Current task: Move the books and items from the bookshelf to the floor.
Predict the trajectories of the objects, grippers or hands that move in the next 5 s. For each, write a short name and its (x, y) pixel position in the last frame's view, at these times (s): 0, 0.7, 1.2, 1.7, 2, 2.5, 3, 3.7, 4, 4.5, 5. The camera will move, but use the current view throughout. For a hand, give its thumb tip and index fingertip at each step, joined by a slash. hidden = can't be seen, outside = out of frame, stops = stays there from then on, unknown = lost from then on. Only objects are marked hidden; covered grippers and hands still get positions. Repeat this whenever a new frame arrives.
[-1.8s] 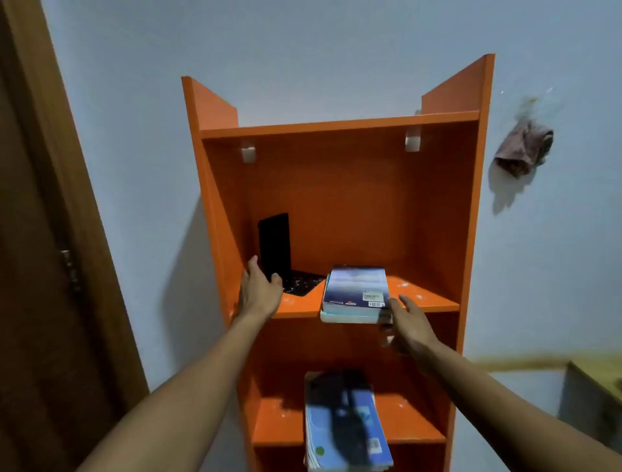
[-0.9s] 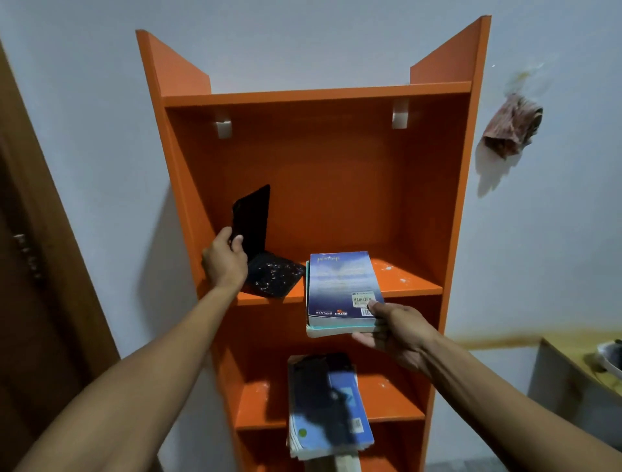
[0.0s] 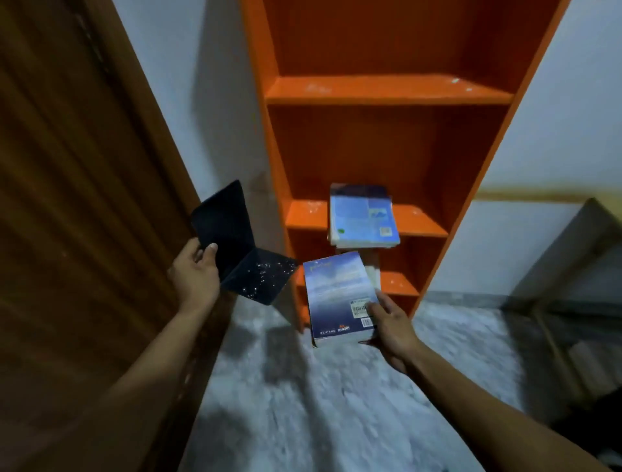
black metal bookend: (239, 249) (299, 389) (307, 388) stops
book stack with purple-white cover: (340, 298) (343, 394) (340, 403) (337, 410) (337, 410) (337, 410) (337, 410) (337, 410) (337, 410) (337, 410) hidden
book stack with bright blue cover: (363, 215) (363, 215) (363, 215) (363, 215) (363, 215) (363, 215) (359, 224) (371, 262) (379, 311) (375, 357) (361, 396)
thick beige book stack: (370, 268) (370, 268) (370, 268) (370, 268) (370, 268) (370, 268) (359, 277) (355, 299) (349, 329) (354, 392) (345, 428)
left hand: (213, 243)/(218, 248) (286, 388)/(288, 390) (295, 386)/(292, 395) (268, 383)/(272, 365) (286, 323)/(281, 311) (335, 280)/(320, 272) (351, 288)/(346, 289) (346, 310)/(342, 306) (338, 337)/(330, 318) (343, 399)/(341, 385) (331, 410)/(335, 409)
right hand: (368, 306)/(362, 292) (361, 401)/(365, 392) (356, 412)/(360, 404) (359, 395)/(367, 390) (370, 339)/(374, 333) (407, 246)/(411, 240) (377, 246)/(379, 243) (377, 290)/(389, 277) (386, 337)/(392, 324) (383, 378)/(390, 366) (372, 411)/(376, 398)

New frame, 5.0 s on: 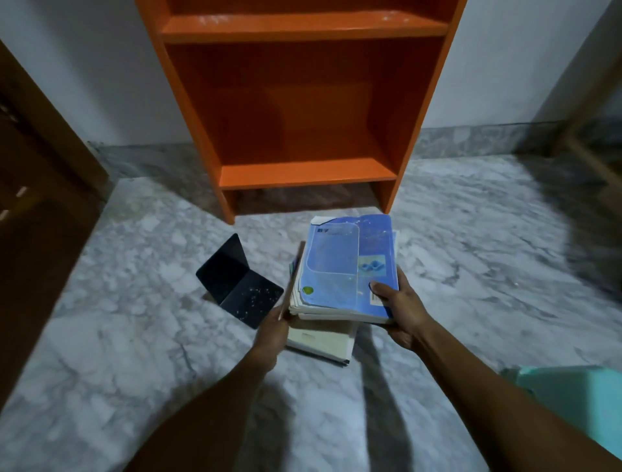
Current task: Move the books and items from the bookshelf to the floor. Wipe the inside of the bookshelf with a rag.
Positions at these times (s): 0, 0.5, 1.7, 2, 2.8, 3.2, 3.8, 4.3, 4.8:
book stack with bright blue cover: (345, 268) (318, 292) hidden hidden hidden hidden hidden hidden hidden
thick beige book stack: (321, 337) (324, 357) hidden hidden hidden hidden hidden hidden hidden
left hand: (291, 310)/(298, 308) (264, 288)/(272, 298) unknown
right hand: (371, 286)/(375, 263) (341, 312)/(354, 302) unknown

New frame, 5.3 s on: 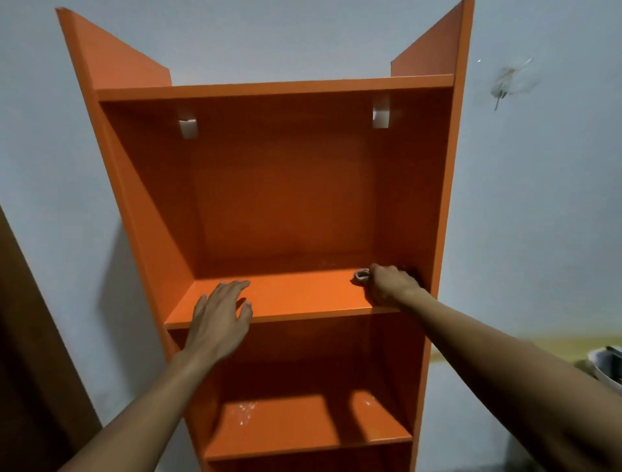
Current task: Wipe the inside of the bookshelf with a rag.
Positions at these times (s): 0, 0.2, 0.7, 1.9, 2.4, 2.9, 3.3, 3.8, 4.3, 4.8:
pink checkered rag: (367, 278) (363, 281) (287, 319) (255, 322) (347, 250) (316, 258) (232, 295) (263, 244) (252, 258) (192, 285)
left hand: (245, 299)/(245, 278) (221, 304)/(217, 283) (218, 318)/(214, 298) (216, 318)/(211, 297) (216, 319)/(214, 300) (216, 318)/(214, 298) (166, 337)/(166, 302) (168, 317)/(144, 279) (170, 316)/(145, 277) (136, 329)/(143, 275)
right hand: (366, 280)/(371, 277) (358, 262)/(362, 273) (301, 331)/(278, 312) (265, 332)/(246, 315) (351, 255)/(344, 255) (300, 264)/(304, 257) (218, 311)/(217, 287) (272, 254)/(255, 236) (238, 262)/(243, 264) (179, 290)/(191, 284)

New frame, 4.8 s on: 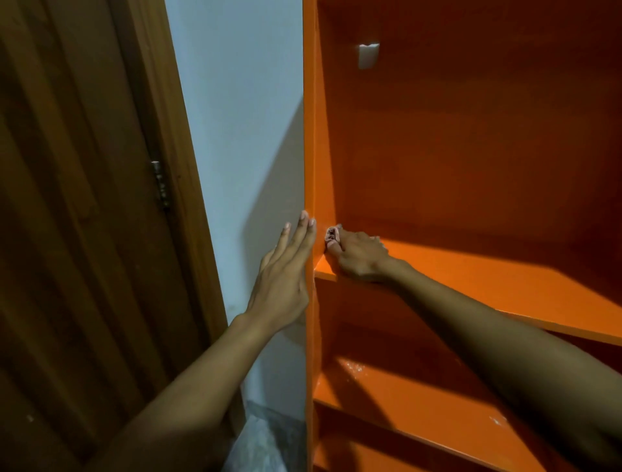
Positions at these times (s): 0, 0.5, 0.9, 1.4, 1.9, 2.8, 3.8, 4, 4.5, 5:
pink checkered rag: (338, 237) (340, 269) (465, 297) outside (537, 418) (431, 458) (424, 371) (386, 393) (412, 357) (362, 363)
left hand: (295, 270)/(310, 217) (294, 275)/(308, 229) (357, 347)/(368, 292) (411, 362)/(403, 300) (416, 424)/(409, 374) (385, 431)/(378, 401) (380, 436)/(377, 400) (344, 426)/(340, 394) (330, 436)/(329, 397) (317, 432)/(329, 399)
right hand: (330, 240)/(336, 235) (350, 302)/(333, 287) (471, 334)/(434, 308) outside/(618, 344) (556, 470)/(538, 412) outside/(418, 451) (401, 373)/(405, 360) (379, 411)/(376, 389) (405, 366)/(395, 346) (350, 371)/(350, 361)

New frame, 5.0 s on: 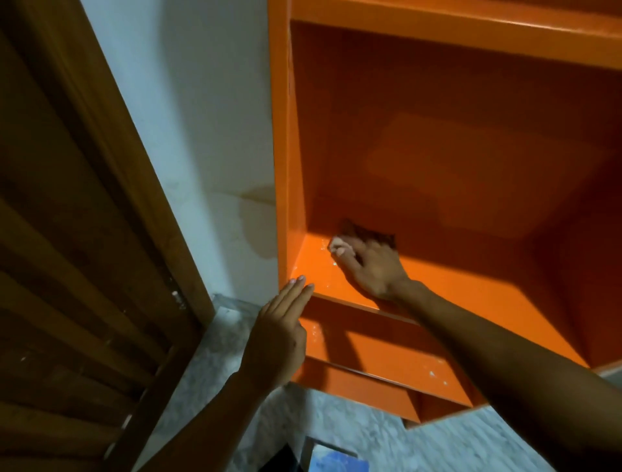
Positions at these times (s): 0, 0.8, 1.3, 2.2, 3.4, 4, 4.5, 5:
pink checkered rag: (355, 240) (343, 203) (313, 241) (331, 289) (584, 348) (464, 392) (431, 377) (579, 373)
left hand: (294, 323)/(311, 284) (283, 292)/(282, 256) (275, 290)/(279, 256) (281, 321)/(286, 297) (383, 399)/(380, 366) (361, 392)/(361, 357) (347, 398)/(347, 365) (342, 387)/(348, 357)
right hand: (339, 250)/(337, 240) (332, 197)/(333, 189) (307, 249)/(308, 240) (324, 315)/(326, 314) (569, 354)/(569, 346) (471, 403)/(465, 381) (435, 392)/(427, 368) (577, 387)/(587, 365)

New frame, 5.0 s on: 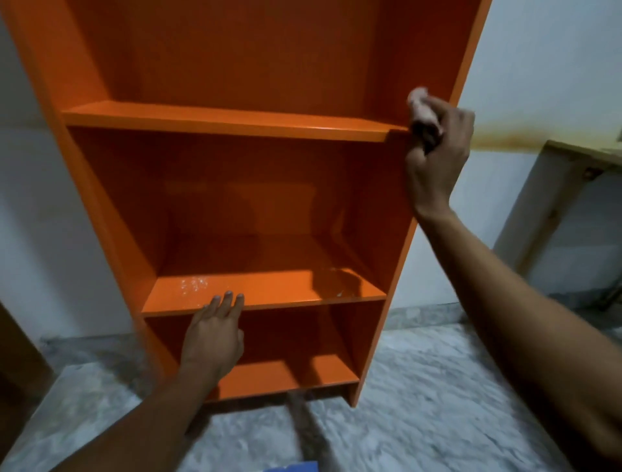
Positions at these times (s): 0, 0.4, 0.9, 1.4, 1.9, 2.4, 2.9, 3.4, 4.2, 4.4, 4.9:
pink checkered rag: (424, 117) (395, 108) (330, 127) (351, 262) (291, 314) (337, 253) (271, 290) (346, 237) (260, 270) (247, 301) (229, 256)
left hand: (235, 338)/(235, 300) (235, 323)/(238, 288) (233, 321)/(236, 286) (233, 320)/(235, 289) (229, 306)/(223, 291) (230, 304)/(221, 289) (230, 304)/(221, 290) (229, 304)/(222, 289) (220, 311)/(222, 290) (192, 324)/(210, 304) (128, 310)/(106, 257)
right hand: (429, 130)/(427, 108) (404, 116)/(404, 116) (334, 146)/(320, 111) (351, 271)/(352, 257) (306, 329)/(282, 306) (337, 256)/(338, 272) (273, 303)/(268, 284) (340, 254)/(339, 249) (256, 285)/(250, 270) (271, 316)/(238, 304) (244, 265)/(223, 251)

